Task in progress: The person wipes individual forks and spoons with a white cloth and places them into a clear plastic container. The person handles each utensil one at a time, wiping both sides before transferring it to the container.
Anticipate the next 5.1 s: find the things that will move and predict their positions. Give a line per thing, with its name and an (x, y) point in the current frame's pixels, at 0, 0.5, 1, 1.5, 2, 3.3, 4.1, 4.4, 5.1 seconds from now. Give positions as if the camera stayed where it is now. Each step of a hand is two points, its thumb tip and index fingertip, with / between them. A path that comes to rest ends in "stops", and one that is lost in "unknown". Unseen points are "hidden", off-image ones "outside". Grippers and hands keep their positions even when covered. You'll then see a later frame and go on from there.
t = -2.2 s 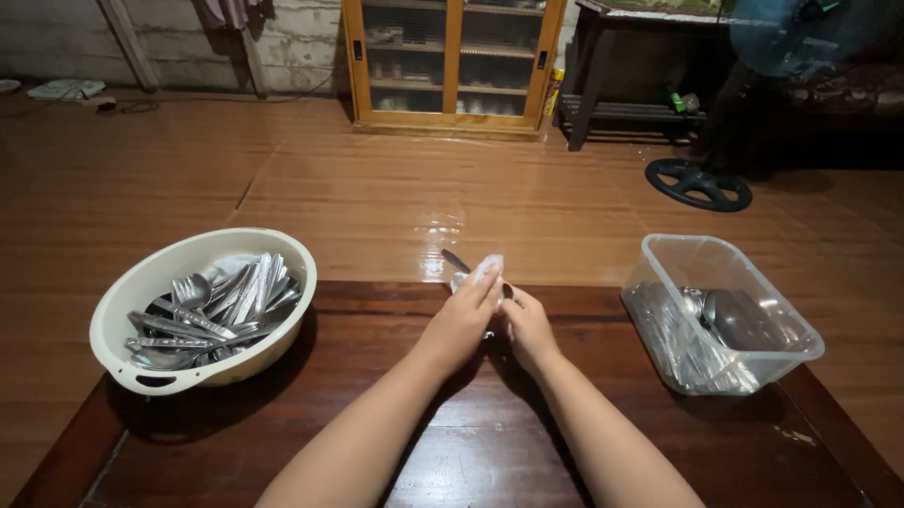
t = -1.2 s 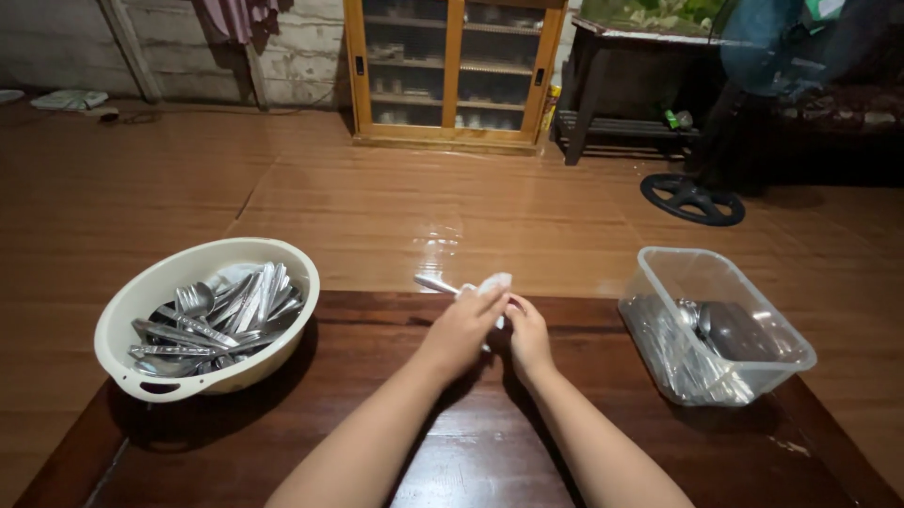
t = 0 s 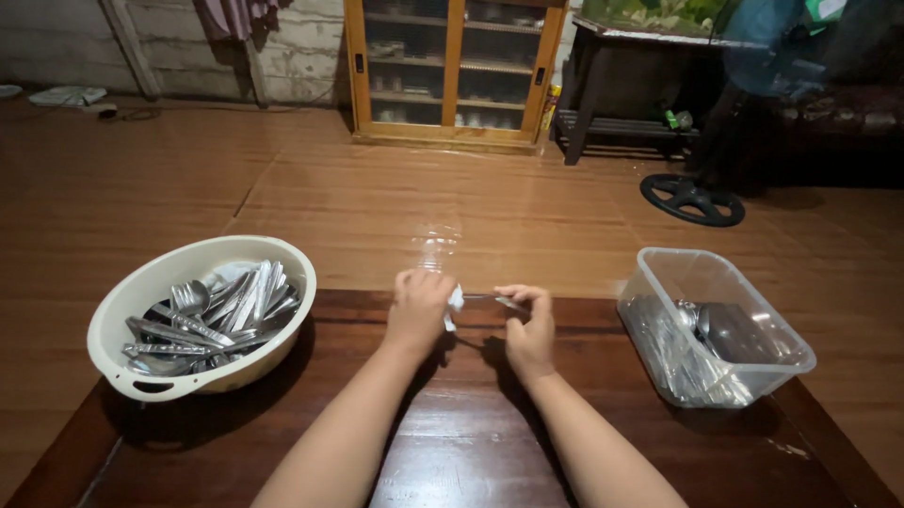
white cloth: (453, 301) (489, 327) (484, 304) (658, 318) (668, 327) hidden (259, 270) (429, 293) (455, 274)
metal spoon: (479, 296) (523, 281) (660, 229) (703, 318) (689, 328) hidden hidden hidden hidden
metal spoon with patterned handle: hidden hidden hidden hidden hidden hidden (297, 236) (479, 225) (492, 295)
left hand: (449, 296)/(453, 289) (494, 336)/(502, 325) (493, 307)/(506, 293) (680, 315)/(681, 293) (682, 335)/(676, 337) (195, 304)/(193, 304) (255, 282)/(267, 272) (450, 290)/(452, 281) (457, 270)/(451, 260)
right hand: (515, 320)/(516, 302) (520, 292)/(510, 290) (644, 235)/(638, 234) (705, 345)/(707, 332) (716, 356)/(716, 341) (254, 318)/(260, 315) (292, 259)/(289, 251) (451, 237)/(429, 242) (503, 317)/(497, 304)

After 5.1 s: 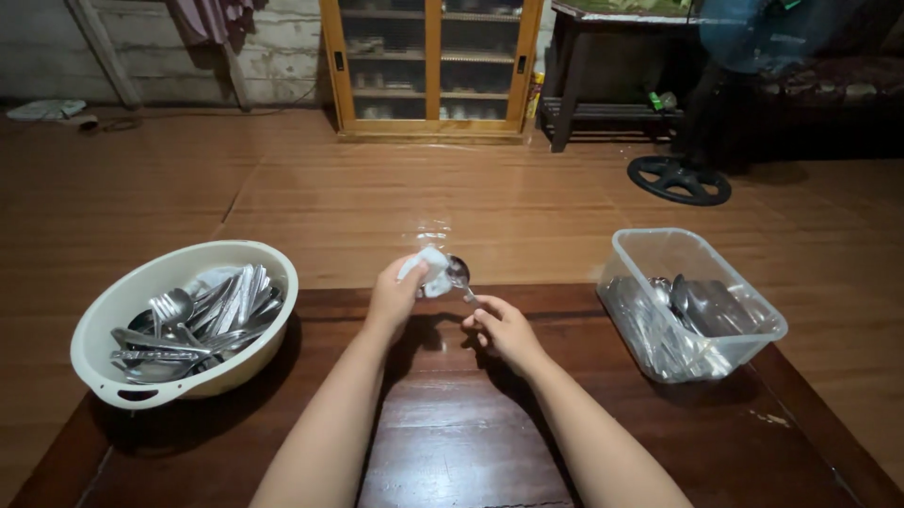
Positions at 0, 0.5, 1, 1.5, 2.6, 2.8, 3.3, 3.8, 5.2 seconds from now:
white cloth: (429, 271) (429, 267) (427, 271) (462, 268) (453, 289) (447, 280) (425, 285) (429, 279) (476, 283)
metal spoon with patterned handle: (468, 289) (461, 295) (456, 282) (473, 290) (473, 293) (473, 291) (473, 286) (457, 287) (441, 270)
left hand: (431, 267)/(425, 256) (425, 277)/(431, 250) (431, 286)/(429, 254) (460, 300)/(475, 278) (448, 300)/(454, 284) (439, 295)/(446, 279) (438, 283)/(435, 269) (419, 279)/(427, 269) (471, 287)/(473, 279)
right hand: (479, 310)/(473, 298) (475, 319)/(468, 297) (484, 294)/(483, 281) (523, 281)/(487, 279) (518, 278)/(489, 283) (523, 279)/(494, 280) (529, 276)/(508, 277) (511, 288)/(496, 282) (482, 295)/(474, 286)

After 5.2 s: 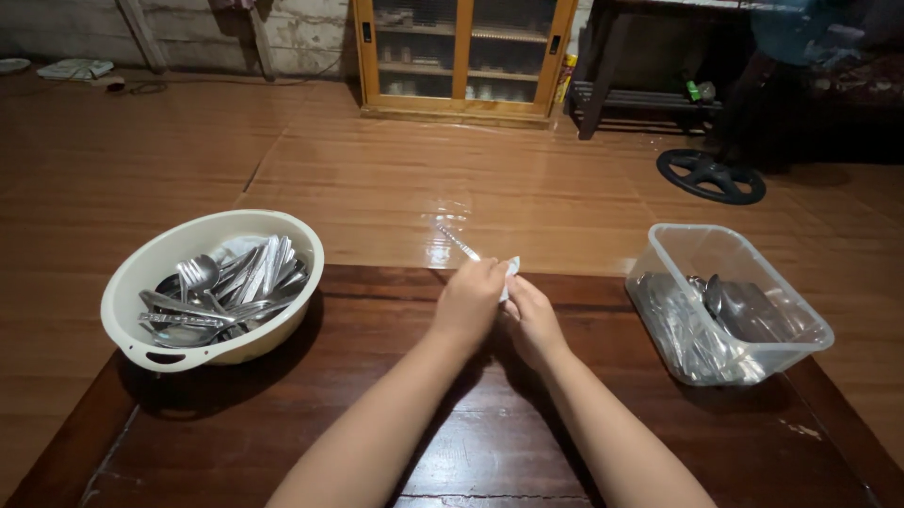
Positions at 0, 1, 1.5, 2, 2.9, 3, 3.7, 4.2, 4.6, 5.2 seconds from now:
white cloth: (508, 271) (490, 265) (440, 258) (448, 257) (454, 244) (483, 250) (414, 240) (410, 239) (450, 250) (470, 256)
metal spoon with patterned handle: (472, 255) (481, 266) (469, 262) (477, 267) (483, 271) (504, 279) (481, 270) (478, 270) (497, 276) (507, 279)
left hand: (504, 275)/(506, 267) (472, 269)/(483, 245) (432, 263)/(439, 249) (441, 267)/(454, 254) (481, 272)/(489, 265) (508, 281)/(521, 265) (443, 261)/(455, 251) (450, 261)/(448, 267) (488, 278)/(494, 268) (503, 288)/(509, 278)
right hand: (512, 283)/(503, 274) (523, 284)/(517, 274) (517, 287)/(511, 267) (531, 281)/(538, 273) (525, 279)/(522, 270) (524, 280)/(520, 270) (536, 275)/(532, 265) (533, 274)/(519, 276) (528, 279)/(521, 273) (528, 284)/(523, 275)

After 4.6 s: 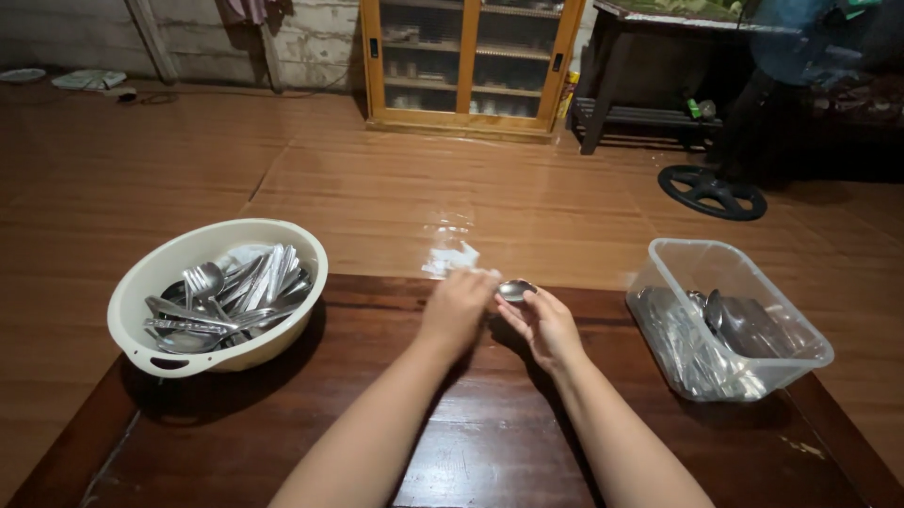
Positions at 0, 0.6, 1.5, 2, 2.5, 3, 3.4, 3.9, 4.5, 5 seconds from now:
white cloth: (452, 260) (472, 265) (485, 325) (445, 306) (486, 280) (464, 265) (438, 246) (472, 268) (457, 289) (483, 271)
metal spoon with patterned handle: (499, 286) (508, 289) (549, 268) (499, 286) (501, 303) (493, 294) (491, 286) (494, 292) (493, 284) (463, 266)
left hand: (489, 288)/(495, 278) (504, 298)/(510, 288) (511, 318)/(506, 305) (459, 269)/(454, 269) (491, 297)/(496, 287) (473, 280)/(477, 277) (448, 263)/(450, 253) (465, 274)/(476, 264) (445, 248)/(454, 256) (506, 298)/(503, 295)
right hand: (529, 290)/(522, 284) (529, 294)/(524, 286) (546, 286)/(539, 272) (512, 301)/(504, 292) (509, 312)/(504, 303) (510, 311)/(501, 303) (511, 309)/(501, 299) (508, 308)/(501, 297) (506, 304)/(498, 289) (514, 288)/(496, 288)

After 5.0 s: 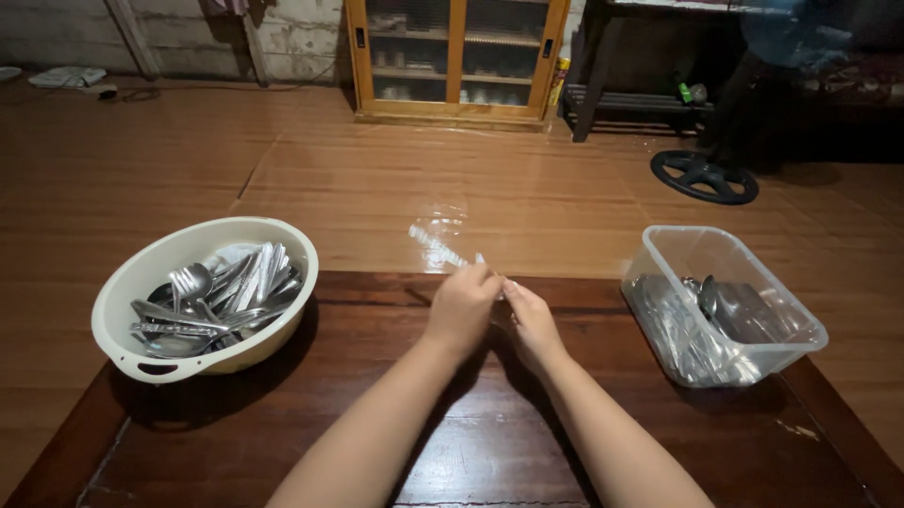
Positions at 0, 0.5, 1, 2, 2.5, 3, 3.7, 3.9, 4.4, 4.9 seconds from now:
white cloth: (477, 264) (438, 258) (449, 289) (611, 284) (685, 302) hidden hidden hidden (204, 266) (303, 266)
metal spoon with patterned handle: (458, 260) (475, 279) (477, 282) (747, 244) (702, 308) hidden hidden hidden hidden hidden
metal spoon with round bowl: hidden hidden hidden hidden hidden hidden hidden hidden (256, 293) (417, 255)
left hand: (501, 290)/(498, 287) (439, 283)/(443, 256) (448, 290)/(448, 282) (617, 280)/(622, 266) (690, 315)/(686, 308) (531, 267)/(537, 260) (238, 298)/(225, 289) (226, 297)/(219, 289) (222, 251)/(222, 261) (363, 256)/(361, 257)
right hand: (510, 280)/(492, 280) (527, 282)/(518, 278) (526, 280)/(515, 269) (731, 268)/(741, 252) (722, 339)/(729, 322) (734, 321)/(720, 304) (292, 294)/(278, 276) (259, 309)/(265, 315) (284, 277)/(276, 275) (453, 243)/(446, 242)

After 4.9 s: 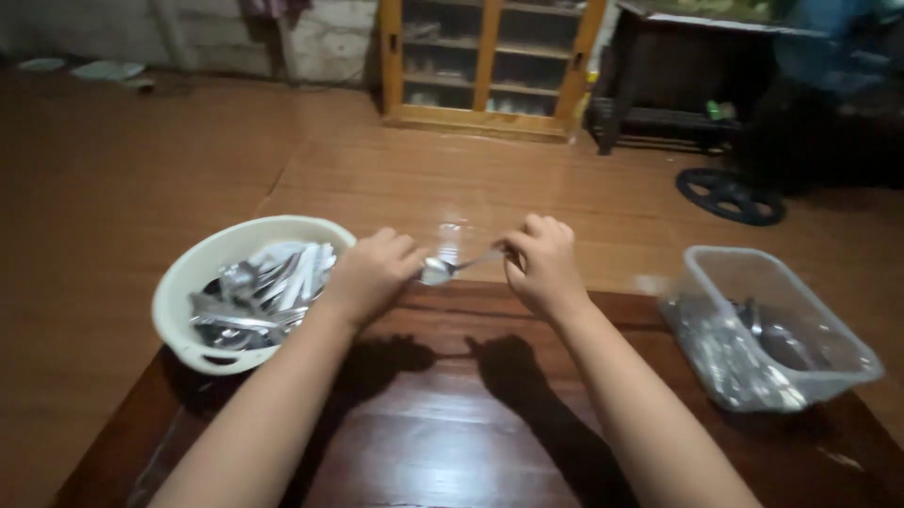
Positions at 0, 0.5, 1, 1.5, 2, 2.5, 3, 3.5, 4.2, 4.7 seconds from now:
white cloth: (355, 268) (443, 273) (523, 277) (512, 273) (515, 270) (509, 284) (505, 280) (504, 282) stops
metal spoon with round bowl: (469, 262) (582, 296) (550, 288) (549, 293) (544, 288) (545, 285) (524, 288) (524, 287) (530, 296) (546, 295)
left hand: (418, 261)/(416, 263) (531, 303)/(552, 293) (520, 292)/(539, 278) (509, 285)/(521, 272) (507, 276)/(515, 260) (524, 284)/(517, 271) (498, 278)/(499, 284) (494, 274)/(494, 284) (515, 303)/(519, 283) (521, 296)/(523, 296)
right hand: (505, 252)/(499, 251) (597, 281)/(583, 272) (569, 285)/(553, 280) (575, 290)/(557, 285) (568, 288)/(554, 279) (570, 284)/(555, 275) (563, 290)/(546, 284) (573, 289)/(556, 280) (595, 275)/(573, 286) (575, 289)/(557, 280)

